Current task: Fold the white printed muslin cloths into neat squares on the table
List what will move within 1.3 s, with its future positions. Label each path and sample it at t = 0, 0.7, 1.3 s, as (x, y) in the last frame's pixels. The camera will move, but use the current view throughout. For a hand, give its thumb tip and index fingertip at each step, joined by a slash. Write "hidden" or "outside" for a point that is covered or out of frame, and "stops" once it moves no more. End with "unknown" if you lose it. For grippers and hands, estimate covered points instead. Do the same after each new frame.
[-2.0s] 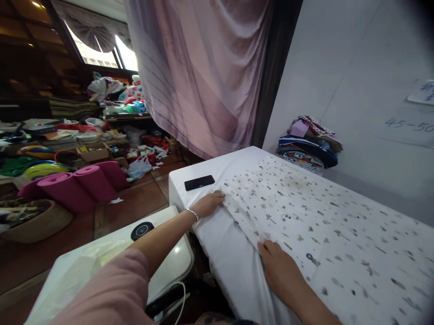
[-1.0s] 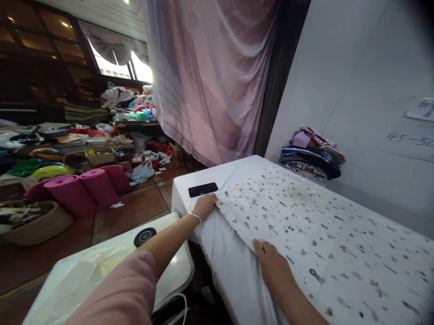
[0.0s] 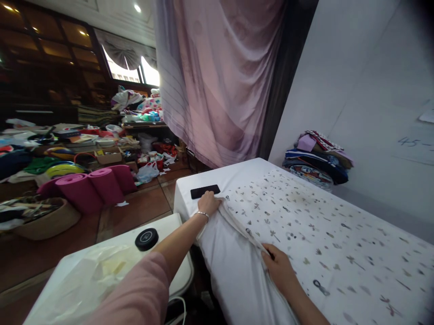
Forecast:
white printed muslin cloth: (331, 242) (330, 242) (320, 231)
left hand: (220, 200)/(214, 198) (215, 198)/(218, 197) (232, 194)/(232, 199)
right hand: (264, 250)/(256, 245) (255, 257)/(249, 250) (232, 197)/(233, 196)

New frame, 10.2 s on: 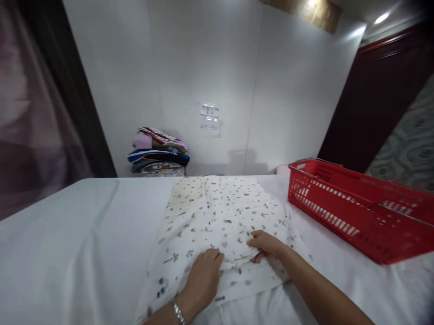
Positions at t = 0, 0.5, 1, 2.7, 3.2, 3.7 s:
white printed muslin cloth: (220, 227) (219, 224) (219, 225) (228, 225) (232, 231) (204, 228)
left hand: (213, 273)/(225, 260) (208, 268)/(218, 262) (180, 284)/(194, 271) unknown
right hand: (245, 243)/(246, 243) (244, 242)/(244, 243) (245, 232)/(246, 232) (310, 257)/(316, 260) (309, 252)/(309, 249) (250, 277)/(248, 249)

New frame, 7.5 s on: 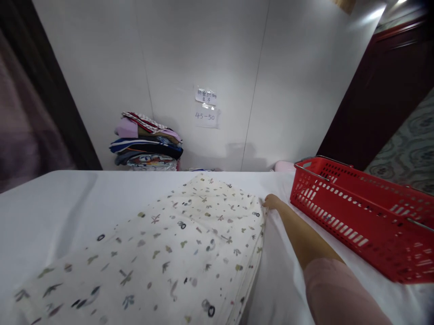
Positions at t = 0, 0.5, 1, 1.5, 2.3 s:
white printed muslin cloth: (186, 246) (187, 229) (158, 248) (164, 139) (173, 241)
right hand: (259, 192)/(259, 191) (284, 183)/(282, 179) (288, 179)/(284, 173) (292, 122)/(296, 115) (272, 273)/(270, 274)

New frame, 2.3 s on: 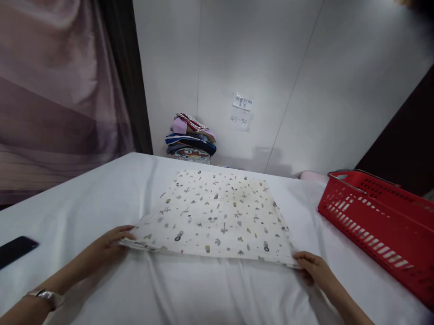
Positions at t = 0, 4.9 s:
right hand: (295, 259)/(292, 261) (263, 220)/(266, 209)

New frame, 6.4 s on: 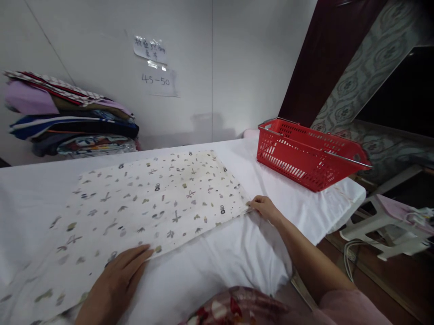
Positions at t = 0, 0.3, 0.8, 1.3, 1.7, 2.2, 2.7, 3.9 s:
white printed muslin cloth: (149, 202) (148, 203) (151, 204) (150, 206) (155, 206) (159, 208) stops
left hand: (147, 265)/(153, 251) (144, 266)/(151, 253) (144, 266)/(151, 252) (144, 266)/(152, 252) (135, 271)/(141, 258) (182, 247)/(185, 242) (177, 239)/(183, 232) (180, 241)/(184, 236)
right hand: (248, 202)/(251, 207) (247, 206)/(253, 212) (247, 209)/(252, 212) (254, 203)/(257, 203) (256, 206)/(254, 199) (229, 224)/(223, 222) (227, 218)/(222, 220) (229, 217)/(223, 218)

